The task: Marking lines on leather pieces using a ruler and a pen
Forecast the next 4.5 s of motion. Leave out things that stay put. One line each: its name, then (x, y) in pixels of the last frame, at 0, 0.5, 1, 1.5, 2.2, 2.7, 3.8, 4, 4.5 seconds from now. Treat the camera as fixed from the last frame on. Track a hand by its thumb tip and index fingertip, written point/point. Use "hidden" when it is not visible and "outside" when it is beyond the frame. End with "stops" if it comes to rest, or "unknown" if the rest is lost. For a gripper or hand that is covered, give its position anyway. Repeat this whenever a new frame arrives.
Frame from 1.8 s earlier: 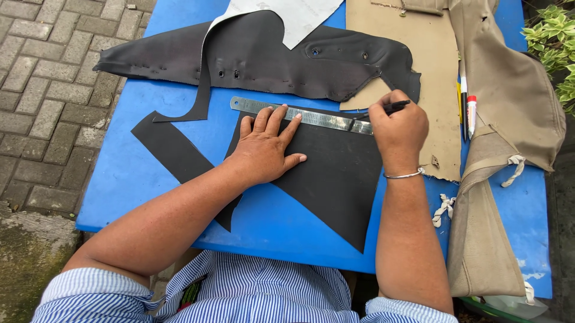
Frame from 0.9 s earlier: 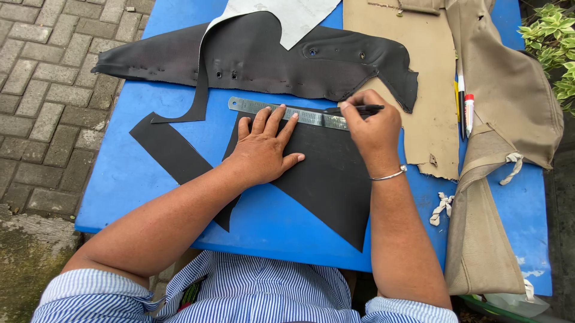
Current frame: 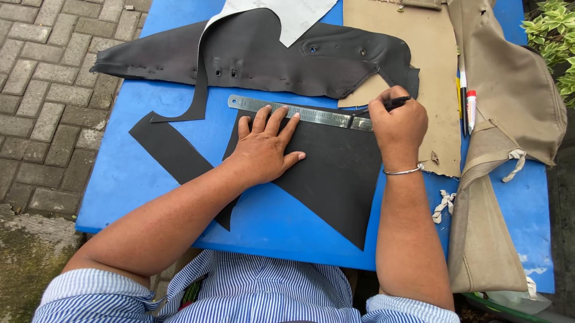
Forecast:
steel ruler: (310, 116) (309, 114) (309, 115) (308, 117) (308, 127) (307, 125) (308, 130) (307, 129) (304, 136)
black pen: (383, 106) (375, 106) (366, 106) (365, 108) (362, 110) (355, 115) (343, 115) (330, 118) (317, 127)
left hand: (304, 152)/(296, 117) (304, 153)/(296, 116) (304, 153)/(295, 117) (305, 153)/(298, 121) (304, 164)/(298, 131) (301, 158)/(298, 124) (300, 159)/(299, 130) (299, 159)/(299, 131) (298, 169)/(298, 138)
right hand: (380, 104)/(381, 105) (366, 102)/(368, 105) (357, 103)/(361, 103) (357, 105)/(361, 108) (354, 108)/(358, 111) (345, 110)/(350, 113) (330, 113)/(333, 112) (319, 114)/(322, 115) (303, 120)/(310, 125)

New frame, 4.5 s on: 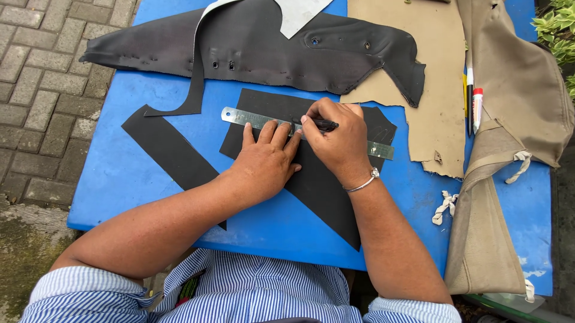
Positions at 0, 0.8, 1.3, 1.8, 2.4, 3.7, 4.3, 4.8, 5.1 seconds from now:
black pen: (317, 124) (369, 122) (324, 122) (337, 117) (317, 124) (331, 124) (346, 122) (319, 134) (350, 132)
right hand: (304, 117)/(310, 121) (366, 117)/(370, 121) (310, 117)/(313, 120) (326, 112)/(328, 113) (301, 119)/(306, 121) (319, 118)/(324, 123) (338, 120)/(342, 126) (307, 129)/(306, 133) (346, 126)/(343, 135)

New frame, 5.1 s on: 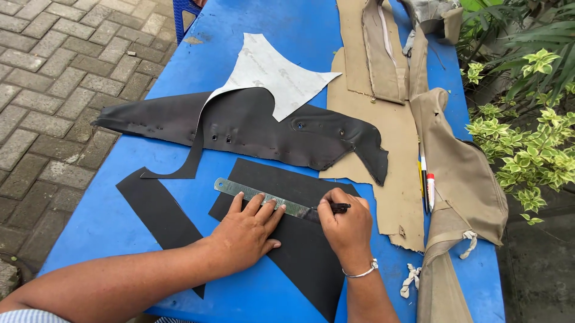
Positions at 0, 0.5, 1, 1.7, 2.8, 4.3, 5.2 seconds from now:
black pen: (330, 207) (338, 204) (307, 202) (333, 204) (345, 213) (333, 198) (329, 205)
right hand: (326, 202)/(323, 209) (330, 196)/(328, 203) (293, 197)/(296, 201) (320, 200)/(321, 204) (328, 201)/(330, 208) (326, 200)/(320, 202) (316, 203)/(318, 203)

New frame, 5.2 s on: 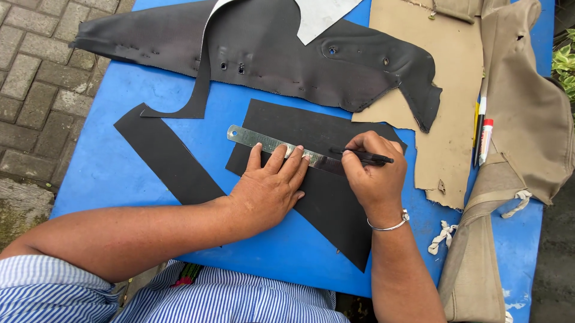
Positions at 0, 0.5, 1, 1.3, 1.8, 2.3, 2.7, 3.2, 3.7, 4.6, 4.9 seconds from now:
black pen: (362, 155) (364, 160) (368, 160) (348, 163) (348, 161) (354, 163) (340, 163) (344, 166) (350, 163) (361, 168) (351, 170)
left hand: (301, 192)/(306, 160) (302, 194)/(305, 162) (303, 198)/(305, 162) (303, 198)/(305, 162) (303, 199)/(305, 163) (302, 199)/(305, 163) (303, 199)/(305, 163) (305, 200)/(308, 157) (305, 200)/(307, 158) (303, 205)/(306, 164) (299, 203)/(303, 169)
right hand: (346, 152)/(349, 153) (352, 157)/(352, 160) (355, 157)/(357, 161) (333, 157)/(334, 157) (334, 156)/(335, 156) (337, 160)/(340, 162) (324, 157)/(325, 155) (333, 160)/(332, 161) (340, 158)/(337, 159) (356, 165)/(355, 174) (339, 165)/(339, 171)

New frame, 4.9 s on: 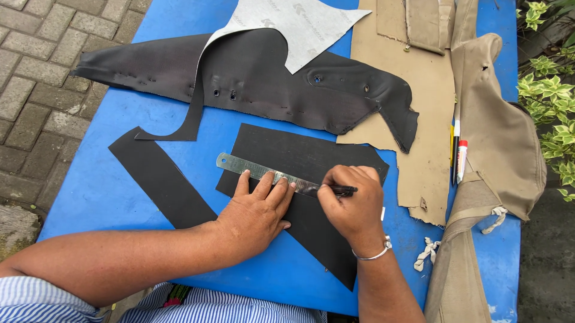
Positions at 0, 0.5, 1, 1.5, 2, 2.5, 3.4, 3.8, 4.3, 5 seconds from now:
black pen: (336, 189) (344, 187) (346, 187) (349, 184) (340, 183) (335, 189) (335, 190) (321, 190) (330, 196) (304, 198)
left hand: (288, 222)/(291, 189) (287, 222)/(291, 189) (287, 222)/(291, 188) (288, 222)/(291, 189) (290, 229)/(292, 188) (289, 231)/(294, 189) (289, 231)/(294, 190) (287, 235)/(293, 193) stops
right hand: (324, 185)/(325, 190) (335, 182)/(334, 187) (335, 183)/(335, 189) (336, 179)/(335, 183) (331, 180)/(329, 183) (332, 187)/(331, 194) (327, 186)/(325, 192) (311, 182)/(309, 185) (324, 191)/(323, 201) (294, 191)/(295, 193)

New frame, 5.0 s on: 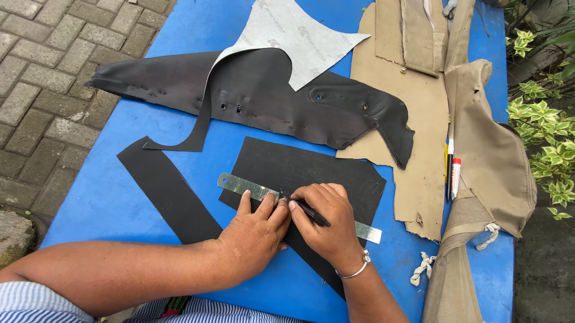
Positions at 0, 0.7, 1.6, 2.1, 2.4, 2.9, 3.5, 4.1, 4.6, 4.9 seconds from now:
steel ruler: (295, 205) (298, 206) (297, 206) (297, 206) (294, 204) (295, 203) (300, 191) (305, 188) stops
black pen: (305, 209) (336, 208) (339, 205) (340, 207) (310, 203) (309, 204) (337, 192) (291, 170) (299, 176) (326, 179)
left hand: (286, 247)/(293, 204) (287, 246)/(292, 205) (288, 245)/(293, 205) (283, 243)/(288, 211) (283, 245)/(287, 212) (283, 244)/(288, 208) (292, 230)/(294, 192) (297, 229)/(297, 190) stops
right hand: (296, 202)/(296, 204) (330, 203)/(330, 212) (335, 203)/(331, 212) (328, 201)/(326, 206) (295, 197)/(298, 196) (293, 201)/(293, 194) (325, 182)/(325, 179) (282, 170)/(281, 163) (295, 176)/(291, 173) (321, 176)/(321, 181)

